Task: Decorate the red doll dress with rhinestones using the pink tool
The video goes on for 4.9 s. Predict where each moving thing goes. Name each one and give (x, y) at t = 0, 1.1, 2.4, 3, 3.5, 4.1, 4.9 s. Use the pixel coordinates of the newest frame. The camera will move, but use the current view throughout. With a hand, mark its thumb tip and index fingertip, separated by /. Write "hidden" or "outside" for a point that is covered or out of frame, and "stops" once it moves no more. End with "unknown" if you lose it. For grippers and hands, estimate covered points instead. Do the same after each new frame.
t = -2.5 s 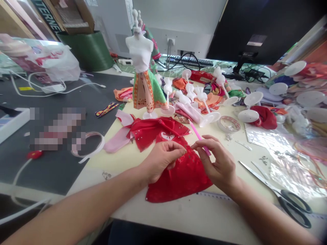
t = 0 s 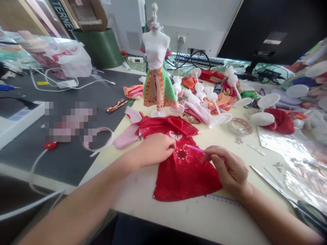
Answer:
pink rhinestone picker pen: (203, 152) (198, 152) (199, 150) (200, 148) (207, 147) (208, 148) (210, 155)
left hand: (173, 148)/(173, 156) (178, 145)/(178, 150) (181, 147)/(183, 149) (180, 145)/(182, 147) (183, 138)/(185, 138) (185, 141)/(185, 141) (187, 142)/(184, 143)
right hand: (214, 156)/(207, 154) (205, 158)/(199, 155) (206, 153)/(200, 152) (208, 152)/(203, 150) (216, 153)/(209, 149) (217, 154)/(211, 149) (220, 165)/(212, 158)

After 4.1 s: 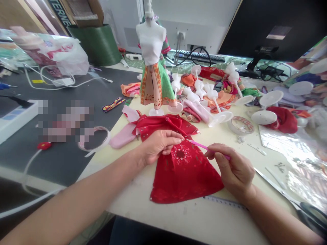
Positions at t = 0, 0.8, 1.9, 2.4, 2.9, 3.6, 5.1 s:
pink rhinestone picker pen: (207, 148) (208, 156) (207, 157) (207, 157) (207, 158) (209, 159) (207, 153)
left hand: (182, 141)/(183, 141) (185, 142)/(182, 143) (184, 143)/(183, 145) (184, 144)/(184, 145) (183, 147)/(184, 148) (182, 147)/(182, 149) (177, 145)/(177, 149)
right hand: (216, 155)/(210, 150) (219, 166)/(210, 159) (215, 166)/(208, 160) (215, 166)/(209, 160) (218, 167)/(210, 161) (220, 168)/(211, 162) (216, 157)/(210, 155)

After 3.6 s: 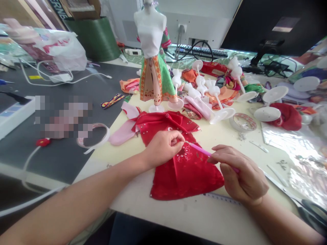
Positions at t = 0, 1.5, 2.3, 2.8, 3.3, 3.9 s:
pink rhinestone picker pen: (211, 156) (208, 150) (209, 150) (212, 149) (211, 151) (208, 155)
left hand: (183, 144)/(183, 146) (177, 142)/(178, 146) (179, 145)/(180, 147) (173, 136)/(175, 138) (176, 142)/(178, 145) (177, 144)/(178, 147)
right hand: (221, 165)/(213, 159) (218, 155)/(211, 152) (218, 154)/(212, 152) (219, 153)/(215, 152) (217, 155)/(213, 153) (215, 160)/(208, 157)

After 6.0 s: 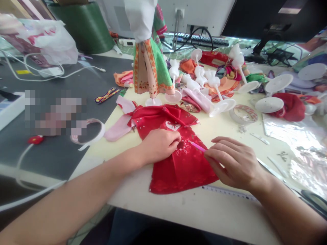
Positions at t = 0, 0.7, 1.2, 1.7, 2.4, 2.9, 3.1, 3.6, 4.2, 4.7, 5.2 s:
left hand: (176, 142)/(176, 146) (176, 142)/(176, 146) (176, 142)/(176, 146) (176, 142)/(176, 145) (177, 141)/(177, 145) (178, 142)/(177, 145) (180, 143)/(181, 145) (182, 139)/(182, 142) stops

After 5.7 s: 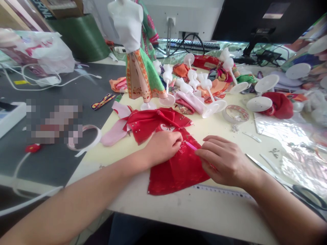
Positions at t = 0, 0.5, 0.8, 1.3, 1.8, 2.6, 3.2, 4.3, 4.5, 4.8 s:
pink rhinestone picker pen: (198, 151) (197, 151) (197, 152) (197, 151) (197, 151) (211, 142) (198, 135) (197, 142) stops
left hand: (178, 142)/(178, 146) (181, 141)/(182, 144) (181, 142)/(183, 145) (182, 142)/(181, 145) (180, 142)/(178, 146) (179, 141)/(178, 146) (173, 126)/(174, 128) (176, 146)/(179, 148) (180, 146)/(181, 148) (186, 137)/(185, 139)
right hand: (204, 156)/(197, 158) (204, 157)/(197, 160) (205, 157)/(196, 160) (204, 157)/(197, 160) (204, 156)/(196, 159) (210, 144)/(204, 142) (204, 150)/(194, 145) (203, 151)/(191, 147) stops

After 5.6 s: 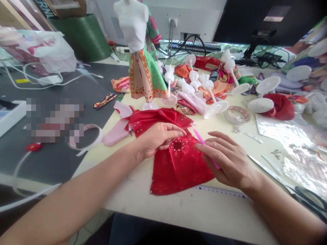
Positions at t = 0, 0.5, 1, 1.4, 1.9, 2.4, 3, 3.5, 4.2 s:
pink rhinestone picker pen: (206, 147) (203, 144) (200, 144) (200, 144) (202, 145) (199, 145) (201, 147) (203, 150) (202, 150)
left hand: (185, 134)/(186, 135) (199, 148)/(192, 152) (199, 153)/(195, 154) (198, 152)/(195, 152) (188, 140)/(187, 142) (187, 134)/(184, 137) (186, 133)/(185, 135) (187, 135)/(185, 136) (189, 136)/(186, 138)
right hand: (207, 154)/(195, 148) (198, 154)/(195, 146) (198, 155)/(194, 150) (200, 154)/(194, 150) (203, 153)/(196, 150) (203, 155)/(193, 150) (201, 155)/(193, 149) stops

